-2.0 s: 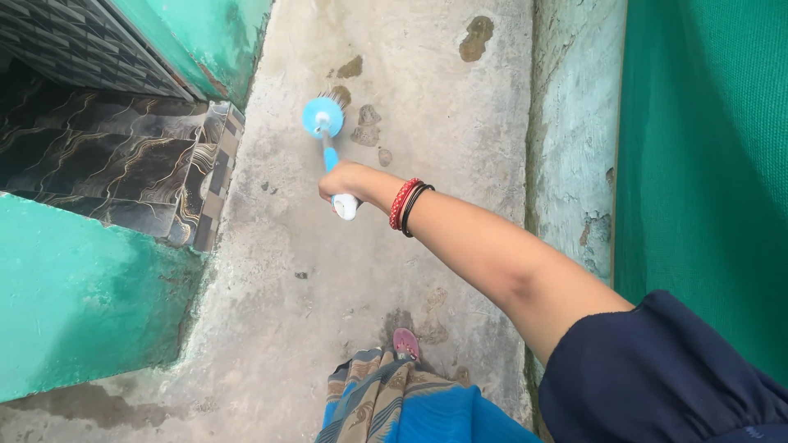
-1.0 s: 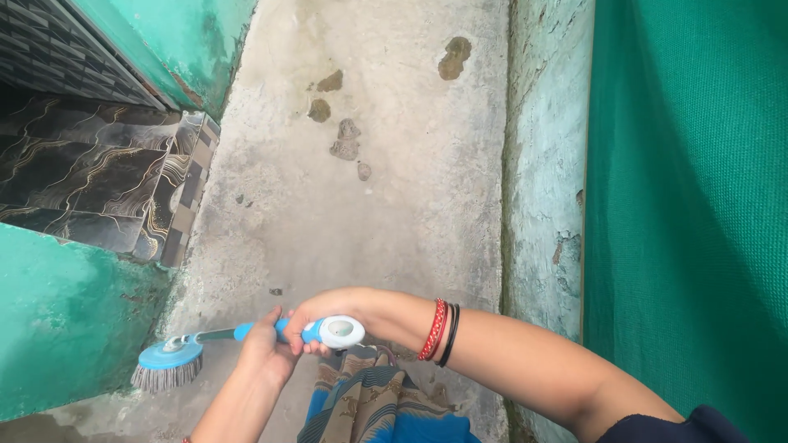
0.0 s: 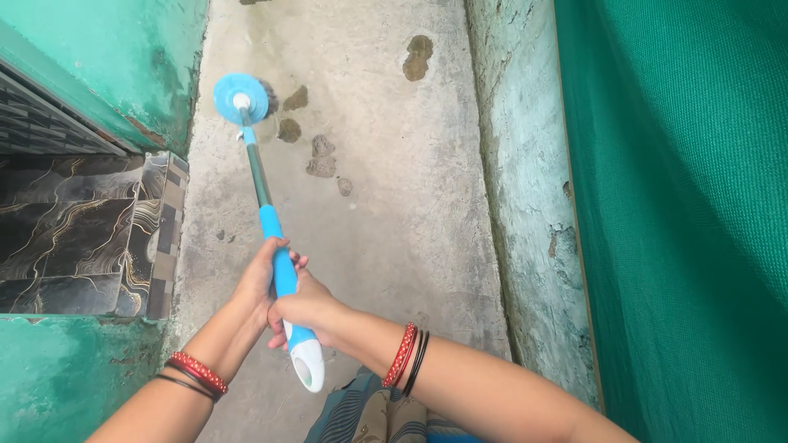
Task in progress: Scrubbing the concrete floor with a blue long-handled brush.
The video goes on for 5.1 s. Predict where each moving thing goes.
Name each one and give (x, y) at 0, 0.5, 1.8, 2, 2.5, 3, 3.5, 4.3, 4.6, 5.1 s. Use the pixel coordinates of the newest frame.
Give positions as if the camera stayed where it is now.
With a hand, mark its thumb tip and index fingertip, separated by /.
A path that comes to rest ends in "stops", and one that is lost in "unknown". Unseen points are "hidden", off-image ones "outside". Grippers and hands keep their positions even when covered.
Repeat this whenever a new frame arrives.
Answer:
blue long-handled scrub brush: (267, 212) (266, 254) (306, 207) (280, 163) (315, 182) (330, 178) (245, 175) (251, 141) (209, 125) (186, 218)
left hand: (290, 237)/(290, 249) (296, 262)/(293, 272) (313, 244)/(305, 248) (302, 203)/(295, 210) (309, 230)/(295, 219) (333, 216)/(324, 217) (284, 198)/(281, 207) (268, 164)/(270, 172) (243, 143)/(250, 153) (232, 201)/(243, 200)
right hand: (276, 318)/(281, 279) (284, 314)/(283, 313) (266, 260)/(267, 257) (259, 234)/(259, 232) (222, 251)/(248, 234) (274, 240)/(283, 231) (257, 274)/(270, 242) (256, 211)/(272, 184) (256, 196)/(260, 163) (241, 213)/(255, 208)

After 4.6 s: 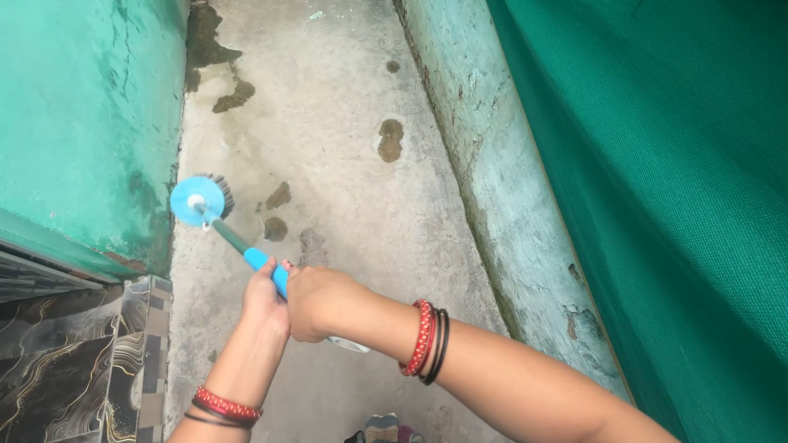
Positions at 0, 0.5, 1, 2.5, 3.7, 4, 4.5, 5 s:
blue long-handled scrub brush: (251, 255) (230, 343) (267, 203) (292, 256) (239, 291) (242, 306) (277, 189) (273, 288)
left hand: (276, 258)/(284, 267) (264, 310)/(273, 307) (273, 232)/(277, 238) (273, 295)/(265, 294) (272, 292)/(272, 309) (270, 286)/(285, 293) (278, 213)/(290, 223) (291, 295)/(296, 314)
right hand: (313, 322)/(308, 285) (292, 334)/(301, 323) (248, 274)/(277, 256) (188, 307)/(197, 311) (267, 354)/(273, 355) (275, 316)/(283, 314) (255, 281)/(264, 272) (275, 361)/(278, 362)

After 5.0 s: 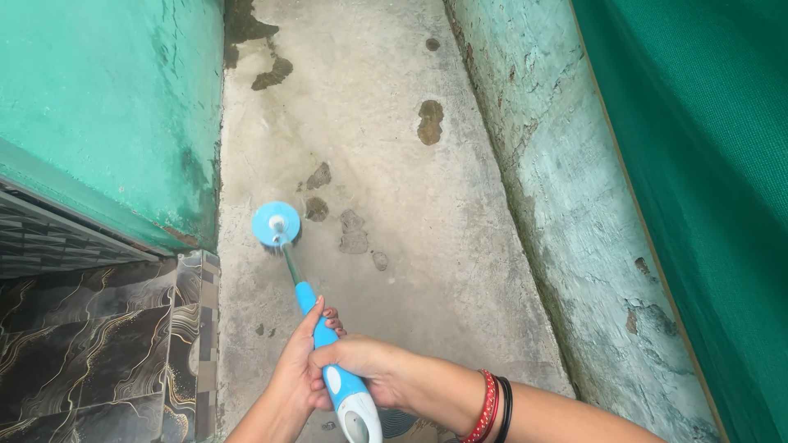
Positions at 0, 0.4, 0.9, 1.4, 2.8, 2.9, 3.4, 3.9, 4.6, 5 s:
blue long-handled scrub brush: (303, 288) (283, 253) (322, 199) (401, 225) (344, 221) (338, 202) (243, 135) (251, 232) (310, 121) (271, 139)
left hand: (321, 294)/(326, 313) (292, 247)/(305, 260) (336, 233)/(327, 243) (380, 244)/(363, 255) (306, 229)/(309, 231) (313, 215)/(312, 216) (290, 164)/(291, 168) (287, 214)/(295, 215) (332, 147)/(329, 152) (315, 146)/(320, 147)
right hand: (310, 367)/(312, 368) (292, 282)/(296, 283) (292, 281)/(296, 283) (310, 223)/(309, 231) (253, 196)/(250, 201) (265, 191)/(262, 195) (283, 198)/(296, 189) (300, 222)/(313, 221) (331, 177)/(339, 145) (340, 146)/(339, 147)

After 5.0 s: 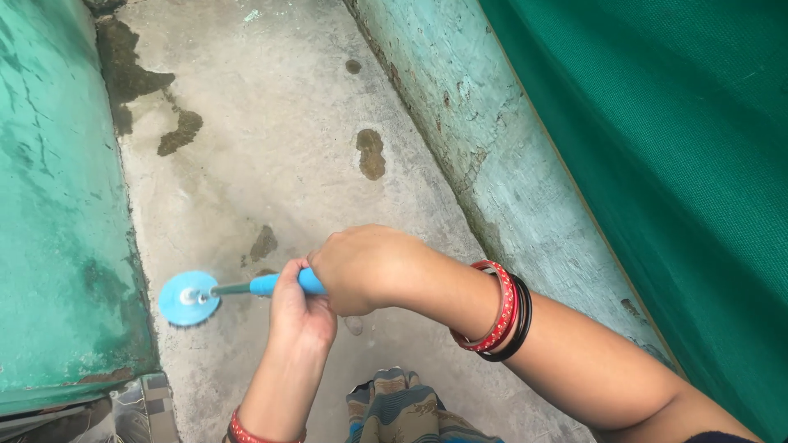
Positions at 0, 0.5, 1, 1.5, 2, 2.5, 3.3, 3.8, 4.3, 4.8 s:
blue long-handled scrub brush: (256, 285) (253, 264) (278, 215) (289, 274) (204, 160) (284, 221) (210, 139) (327, 226) (232, 108) (311, 178)
left hand: (304, 260)/(310, 261) (286, 257)/(292, 258) (297, 271)/(283, 266) (281, 312)/(270, 314) (231, 199)/(220, 212) (244, 253)/(233, 252) (189, 205)/(169, 187) (255, 241)/(283, 224) (233, 153)/(228, 150) (223, 203)/(260, 176)
right hand: (348, 293)/(345, 287) (298, 297)/(291, 263) (240, 352)/(237, 347) (193, 348)/(192, 347) (187, 244)/(183, 247) (147, 229)/(150, 236) (109, 190)/(114, 190) (213, 200)/(219, 200) (219, 162)/(213, 163) (173, 178)/(202, 181)

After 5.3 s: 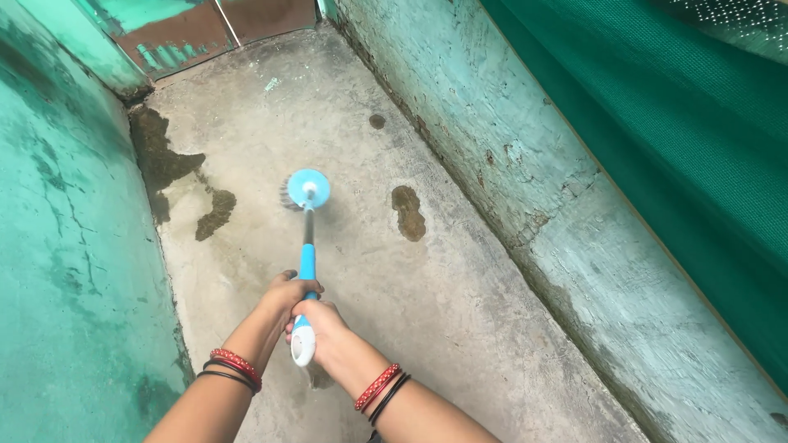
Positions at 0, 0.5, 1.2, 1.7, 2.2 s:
blue long-handled scrub brush: (308, 250) (206, 337) (293, 393) outside outside
left hand: (317, 296)/(304, 280) (241, 340)/(244, 341) (311, 400)/(318, 404) outside outside
right hand: (291, 313)/(290, 313) (231, 414)/(238, 412) outside outside outside

